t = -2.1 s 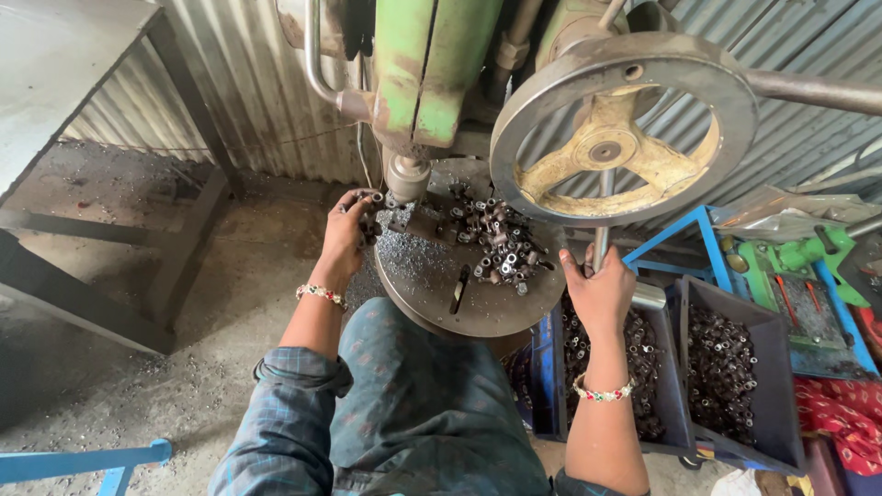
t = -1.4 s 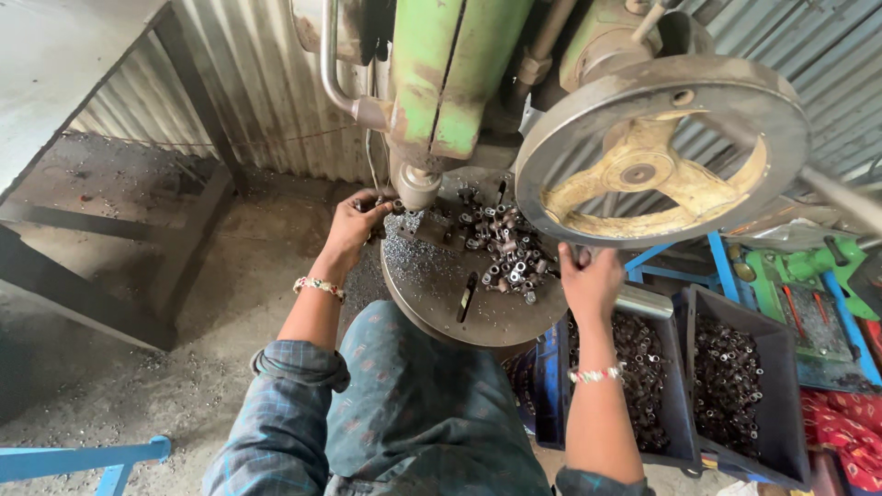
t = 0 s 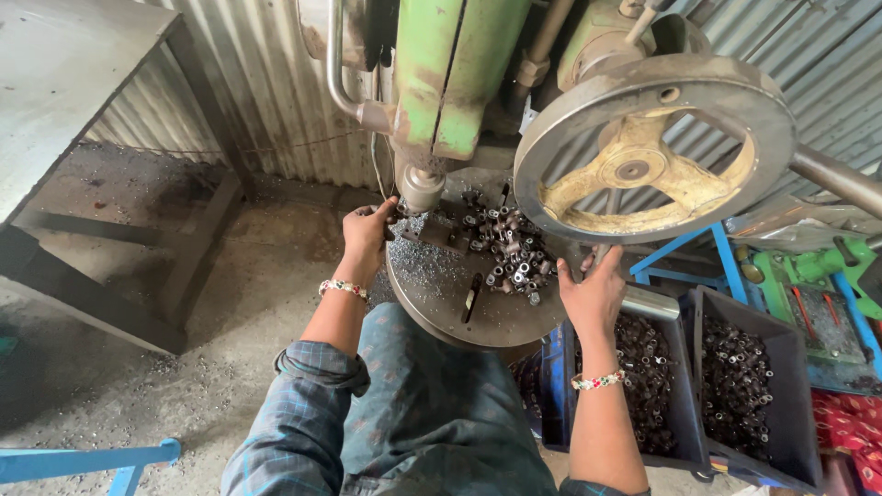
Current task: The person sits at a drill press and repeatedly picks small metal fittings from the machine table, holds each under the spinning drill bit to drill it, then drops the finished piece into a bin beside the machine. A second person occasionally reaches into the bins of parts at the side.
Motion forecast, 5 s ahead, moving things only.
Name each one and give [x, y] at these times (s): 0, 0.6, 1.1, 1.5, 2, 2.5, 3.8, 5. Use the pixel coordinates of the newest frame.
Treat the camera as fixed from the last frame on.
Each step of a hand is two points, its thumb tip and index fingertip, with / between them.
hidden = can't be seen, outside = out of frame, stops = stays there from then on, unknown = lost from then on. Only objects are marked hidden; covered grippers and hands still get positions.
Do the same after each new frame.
steel drill press feed lever: [611, 214] [660, 246] [615, 249] [606, 256] [604, 256] [602, 258] [585, 227] [611, 243]
handful of small metal fittings: [391, 220] [391, 225] [391, 216] [385, 213] [382, 237] [391, 228] [657, 380] hidden
left hand: [395, 195]/[389, 211] [398, 196]/[396, 203] [399, 193]/[396, 204] [383, 191]/[379, 207] [365, 208]/[382, 221] [380, 194]/[387, 209] [663, 403]/[662, 403] [385, 249]/[384, 240]
right hand: [561, 264]/[597, 253] [573, 156]/[604, 140] [571, 279]/[604, 275] [564, 275]/[599, 272] [567, 274]/[606, 267] [567, 278]/[613, 263] [556, 282]/[595, 268] [570, 274]/[606, 268]

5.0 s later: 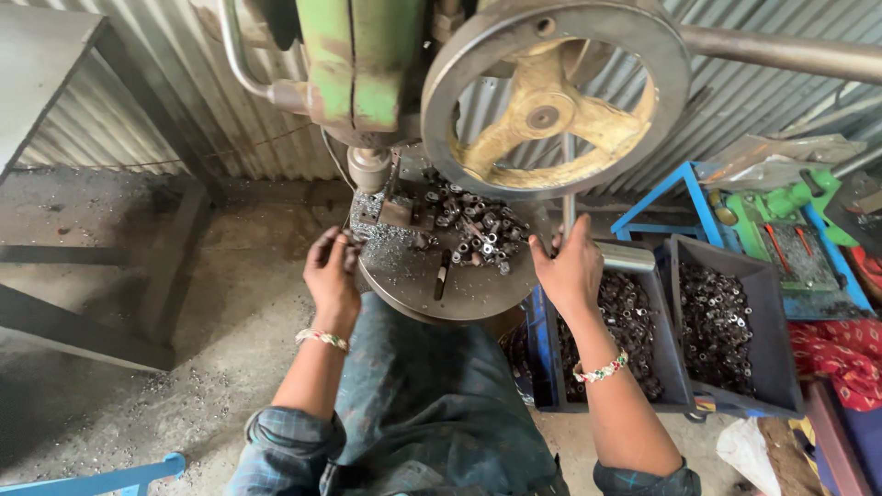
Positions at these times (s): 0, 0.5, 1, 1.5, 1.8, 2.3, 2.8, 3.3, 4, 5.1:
steel drill press feed lever: [569, 204] [571, 206] [570, 208] [629, 230] [660, 225] [566, 208] [566, 178] [567, 174] [568, 167] [566, 213]
handful of small dark metal fittings: [346, 248] [339, 209] [348, 197] [347, 195] [347, 198] [338, 207] [338, 209] [350, 224] [346, 204] [291, 239]
left hand: [342, 236]/[340, 227] [340, 207]/[340, 195] [350, 190]/[349, 180] [351, 190]/[354, 185] [343, 190]/[344, 184] [339, 186]/[340, 199] [336, 185]/[336, 196] [357, 199]/[356, 210] [352, 178]/[352, 189] [289, 215]/[293, 215]
right hand: [532, 240]/[566, 230] [532, 239]/[566, 233] [533, 237]/[565, 230] [512, 128]/[554, 94] [508, 159]/[553, 115] [525, 237]/[560, 225] [525, 235]/[562, 215] [525, 234]/[562, 208] [524, 230]/[559, 218] [531, 237]/[567, 230]

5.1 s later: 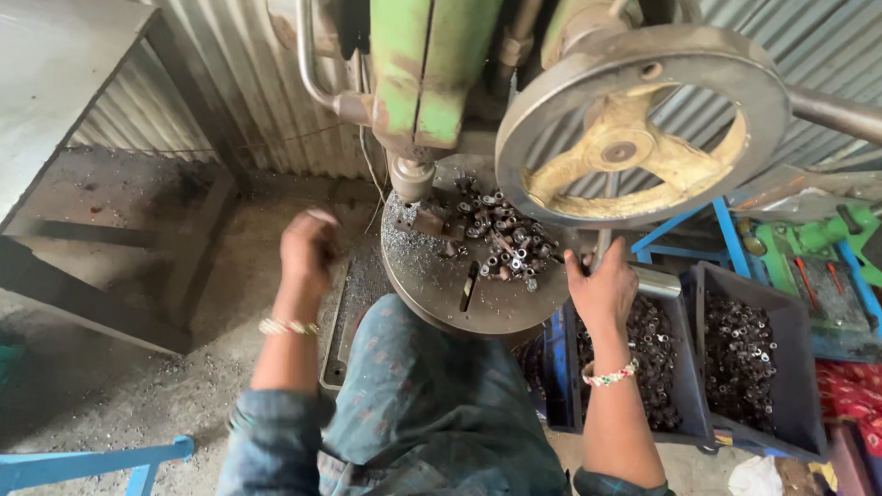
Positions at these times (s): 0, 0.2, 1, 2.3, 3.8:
steel drill press feed lever: [605, 234] [604, 231] [604, 232] [663, 253] [605, 186]
handful of small dark metal fittings: [328, 242] [437, 261] [369, 215] [381, 218] [382, 214]
left hand: [328, 219]/[331, 219] [444, 270]/[437, 251] [384, 215]/[371, 208] [383, 200]/[388, 200] [381, 190]/[383, 190]
right hand: [567, 256]/[605, 251] [567, 252]/[598, 250] [566, 251]/[598, 249] [554, 146]/[588, 133] [559, 249]/[598, 237]

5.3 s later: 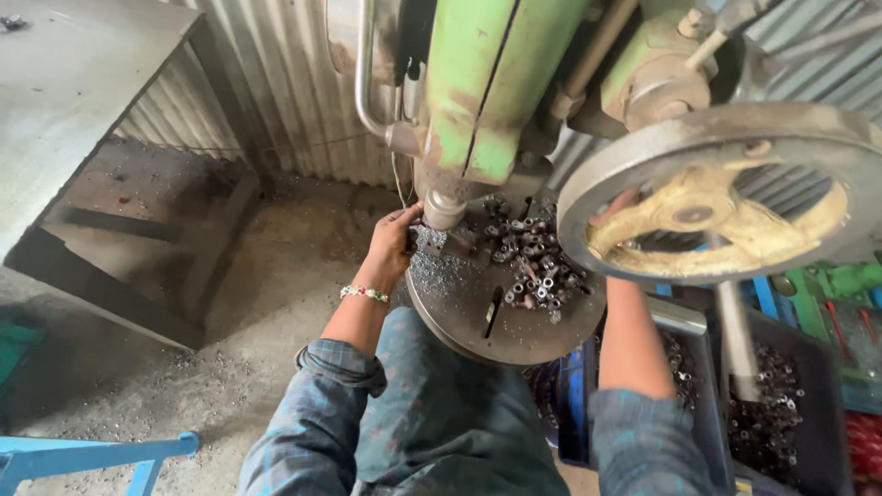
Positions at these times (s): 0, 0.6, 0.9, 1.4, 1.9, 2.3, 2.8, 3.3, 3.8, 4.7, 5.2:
steel drill press feed lever: [728, 292] [650, 236] [644, 277] [647, 240] [641, 276] [640, 267] [643, 267] [645, 270] [645, 236] [694, 284] [647, 232]
handful of small dark metal fittings: [412, 237] [410, 229] [408, 230] [407, 226] [387, 301] [497, 286] [390, 243] [405, 232] [410, 234] [411, 228] [368, 224]
left hand: [420, 198]/[420, 209] [406, 195]/[408, 205] [404, 202]/[404, 208] [401, 203]/[406, 206] [391, 262]/[400, 268] [519, 294]/[497, 285] [396, 239]/[395, 231] [405, 221]/[408, 215] [412, 218]/[418, 215] [417, 203]/[414, 219] [366, 202]/[369, 206]
right hand: [584, 191]/[617, 190] [598, 283]/[630, 285] [599, 284]/[630, 285] [599, 285]/[629, 289] [596, 284]/[628, 287] [597, 283]/[629, 287] [600, 281]/[630, 286] [600, 281]/[632, 285] [596, 275]/[623, 274] [585, 170]/[608, 146] [591, 289]/[634, 279]

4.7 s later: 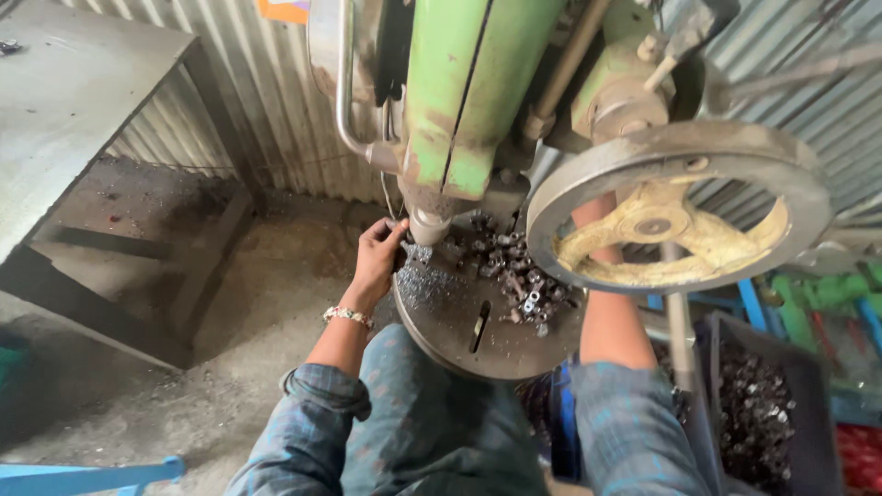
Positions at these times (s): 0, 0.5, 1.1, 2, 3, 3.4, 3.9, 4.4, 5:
steel drill press feed lever: [677, 296] [628, 246] [624, 274] [705, 303] [619, 274] [621, 278] [628, 241] [627, 240] [762, 302]
handful of small dark metal fittings: [400, 244] [357, 240] [396, 233] [405, 246] [498, 309] [366, 272] [381, 247] [387, 244] [395, 252]
left hand: [405, 219]/[402, 235] [355, 219]/[358, 223] [396, 210]/[393, 230] [410, 214]/[408, 231] [508, 327]/[502, 313] [382, 271]/[376, 269] [394, 250]/[393, 240] [396, 245]/[399, 236] [402, 234]/[403, 231]
right hand: [569, 186]/[589, 163] [576, 302]/[617, 291] [576, 299]/[617, 292] [573, 212]/[615, 171] [577, 295]/[615, 287] [578, 293]/[614, 288] [579, 294]/[615, 289] [578, 294]/[617, 286] [564, 234]/[599, 215]

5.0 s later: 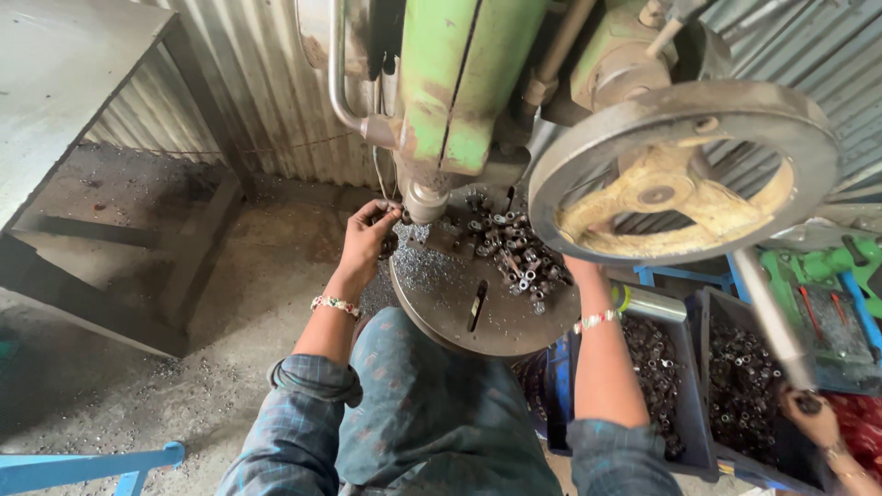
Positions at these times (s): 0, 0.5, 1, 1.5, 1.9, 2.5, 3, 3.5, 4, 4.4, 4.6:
steel drill press feed lever: [751, 276] [722, 268] [610, 222] [612, 220] [669, 259] [615, 257] [612, 247] stops
handful of small dark metal fittings: [390, 231] [390, 229] [383, 232] [392, 235] [395, 234] [316, 266] [492, 238] [474, 261] [482, 265] [487, 260] [459, 278]
left hand: [397, 213]/[398, 210] [395, 211]/[397, 210] [385, 207]/[383, 223] [402, 204]/[397, 215] [402, 203]/[402, 212] [300, 243]/[302, 250] [496, 237]/[493, 230] [473, 266]/[468, 261] [494, 276]/[489, 259] [487, 263]/[491, 237] [469, 270]/[461, 257]
right hand: [559, 212]/[594, 192] [569, 198]/[605, 179] [568, 266]/[607, 248] [562, 255]/[594, 242] [576, 174]/[607, 158] [576, 273]/[609, 270] stops

